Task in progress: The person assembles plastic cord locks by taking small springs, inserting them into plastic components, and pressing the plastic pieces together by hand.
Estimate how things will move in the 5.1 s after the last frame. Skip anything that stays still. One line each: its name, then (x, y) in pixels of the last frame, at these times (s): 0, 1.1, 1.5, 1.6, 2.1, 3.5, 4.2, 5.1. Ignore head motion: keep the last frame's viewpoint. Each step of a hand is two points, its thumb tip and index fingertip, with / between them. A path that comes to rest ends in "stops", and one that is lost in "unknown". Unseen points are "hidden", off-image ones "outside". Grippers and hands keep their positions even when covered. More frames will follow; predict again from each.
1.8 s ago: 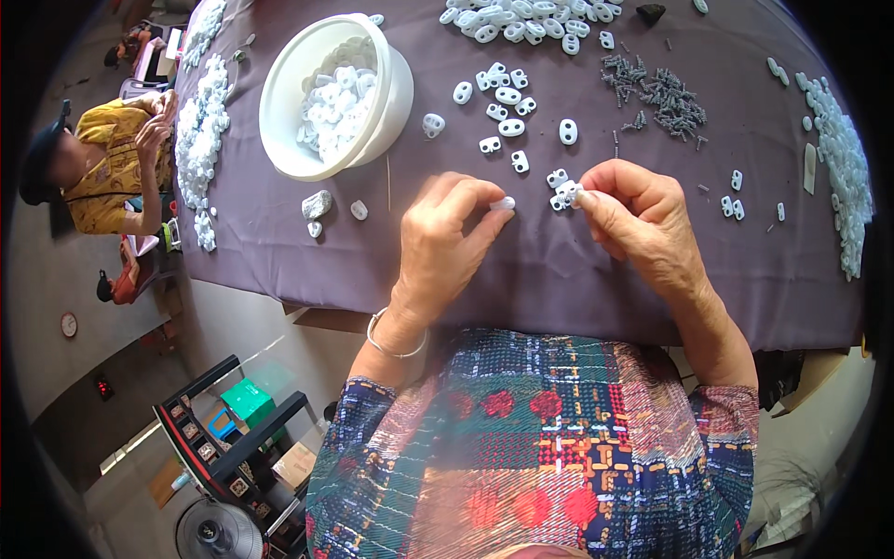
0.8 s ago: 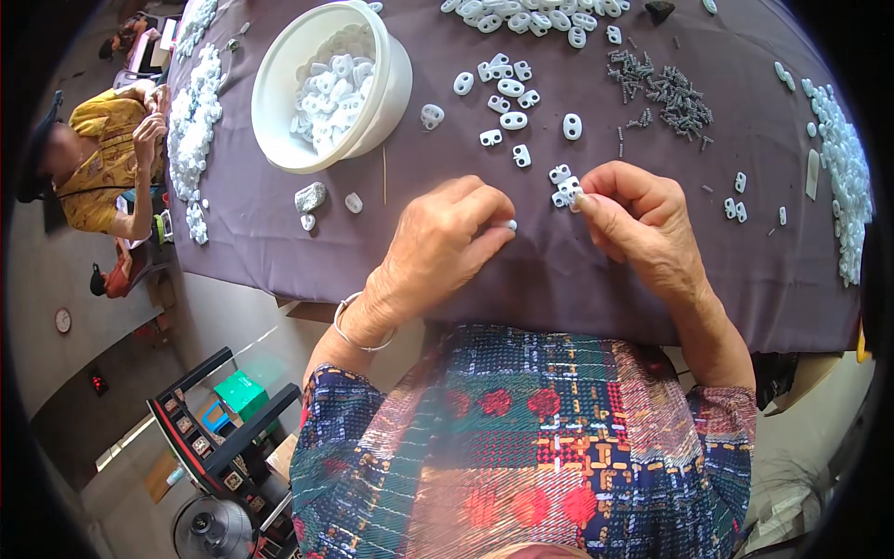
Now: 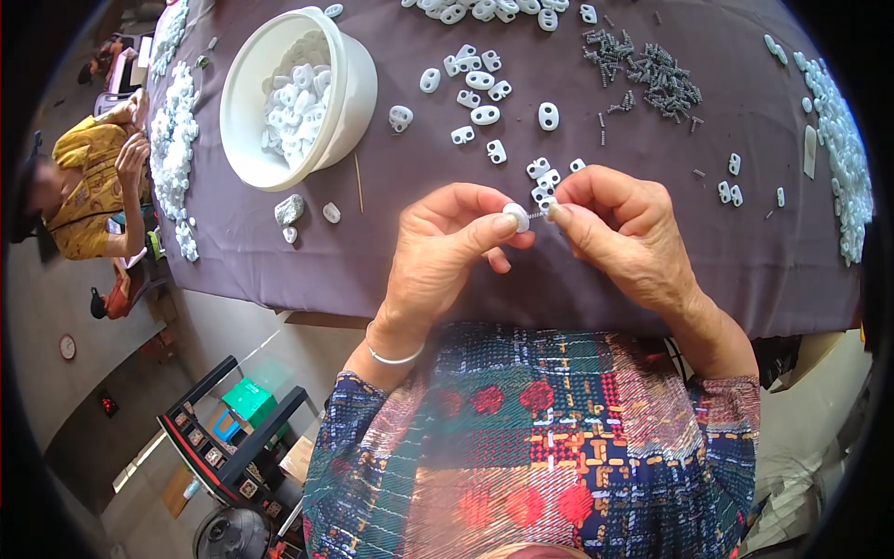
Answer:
white oval cord lock housing: (517, 218) (522, 225) (526, 223) (524, 224) (527, 224) (538, 234) stops
left hand: (505, 217)/(505, 205) (512, 227)/(511, 214) (518, 229)/(514, 213) (518, 230)/(514, 214) (521, 228)/(517, 213) (522, 229)/(528, 226) stops
right hand: (556, 212)/(555, 214) (549, 221)/(553, 227) (549, 218)/(552, 227) (549, 220)/(553, 229) (548, 224)/(549, 233) (541, 245)/(556, 232) (542, 248)/(560, 241) (537, 247)/(553, 237)

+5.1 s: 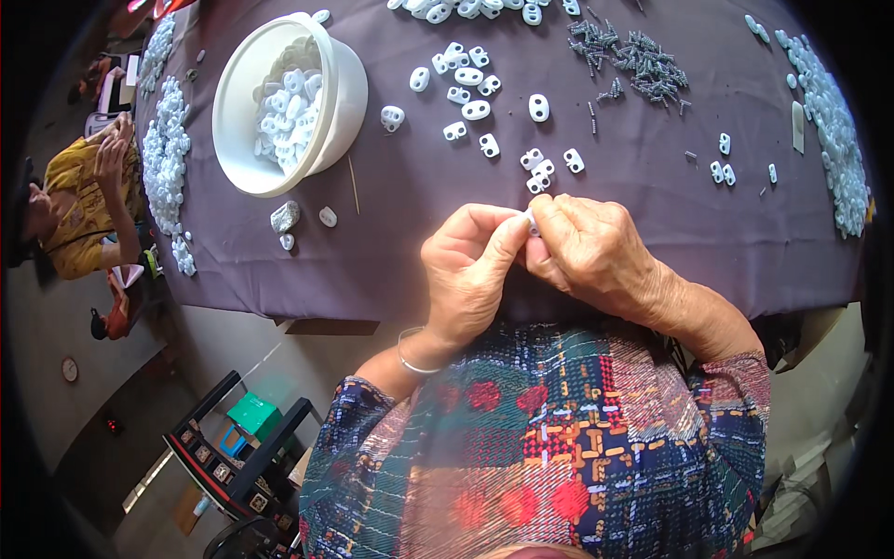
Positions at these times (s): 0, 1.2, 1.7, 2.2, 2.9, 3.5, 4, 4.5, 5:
white oval cord lock housing: (532, 224) (531, 221) (487, 189) (480, 159) stops
white oval cord lock housing: (391, 117) (391, 117) (391, 117) (391, 117) (391, 117) hidden hidden (490, 186) (518, 210)
white two-hole cord lock plunger: hidden (531, 206) (544, 172) (535, 185) (539, 204) (584, 144) (581, 145) (568, 177) (546, 194)
small metal spring: hidden hidden hidden hidden hidden hidden hidden (554, 186) (533, 200)
left hand: (518, 220)/(521, 217) (514, 213)/(520, 216) (483, 194)/(474, 182) (524, 203)/(519, 193) (521, 227)/(519, 219) (417, 139)/(410, 117) (447, 157)/(438, 144) (468, 181)/(482, 168) (495, 205)/(508, 194)
right hand: (534, 238)/(549, 227) (538, 210)/(540, 209) (552, 168)/(554, 177) (544, 181)/(543, 189) (546, 209)/(544, 215) (590, 146)/(585, 151) (589, 149)/(582, 154) (575, 178)/(573, 179) (554, 197)/(553, 197)

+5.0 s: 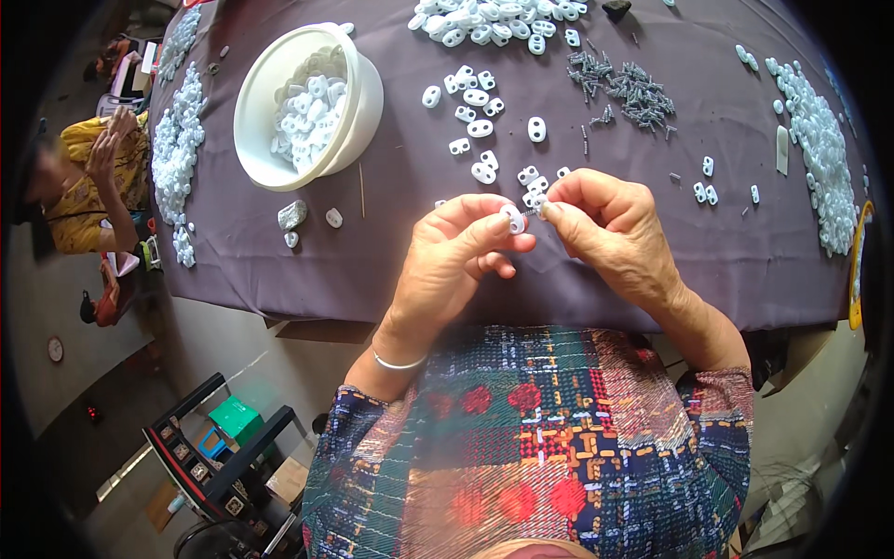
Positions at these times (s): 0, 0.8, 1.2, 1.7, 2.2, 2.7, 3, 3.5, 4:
white oval cord lock housing: (514, 219) (518, 224) (512, 232) (512, 244) (511, 246) (512, 238) (509, 228) (523, 242) (520, 242)
white two-hole cord lock plunger: (541, 207) (531, 217) (528, 224) (528, 235) (525, 237) (523, 232) (520, 219) hidden hidden
left hand: (494, 215)/(506, 206) (505, 222)/(508, 214) (505, 232)/(509, 220) (507, 240)/(508, 232) (506, 243)/(507, 234) (508, 238)/(508, 227) (498, 223)/(498, 217) (508, 233)/(509, 227) (508, 238)/(515, 234)
right hand: (548, 209)/(546, 211) (540, 220)/(542, 224) (537, 229)/(542, 232) (535, 240)/(539, 243) (536, 245)/(538, 251) (529, 238)/(533, 246) (526, 247)/(530, 222) (535, 252)/(545, 231) (525, 256)/(542, 244)

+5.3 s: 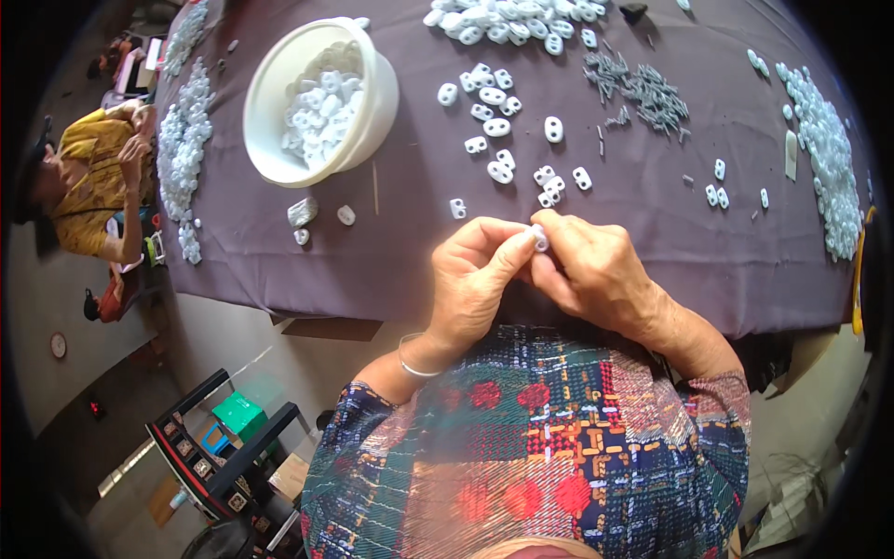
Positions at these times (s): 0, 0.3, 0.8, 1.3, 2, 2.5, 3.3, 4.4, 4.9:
white oval cord lock housing: (538, 239) (392, 170) (403, 164) (437, 157) (554, 217) (551, 218) (547, 219) hidden hidden
white two-hole cord lock plunger: (458, 208) (458, 208) (458, 208) (458, 208) (458, 208) (458, 208) (458, 208) (469, 201) (480, 201)
left hand: (519, 234)/(524, 229) (383, 179)/(386, 166) (380, 166)/(384, 157) (418, 156)/(417, 146) (536, 209)/(539, 209) (533, 212)/(536, 211) (526, 209)/(529, 211) (459, 207)/(451, 195) (473, 206)/(468, 196)
right hand: (540, 254)/(542, 222) (556, 247)/(549, 208) (560, 229)/(552, 201) (565, 233)/(559, 194) (559, 233)/(562, 200) (554, 234)/(554, 200) (550, 235)/(550, 201) (570, 216)/(566, 188) (602, 167)/(604, 142)

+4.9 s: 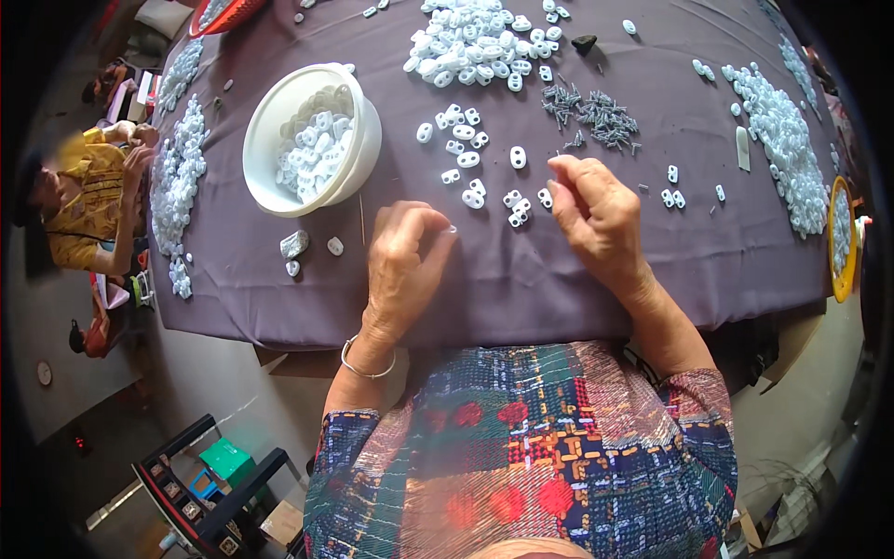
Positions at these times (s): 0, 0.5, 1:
right hand: (557, 186)/(556, 163) (573, 166)/(579, 158) (527, 161)/(528, 144)

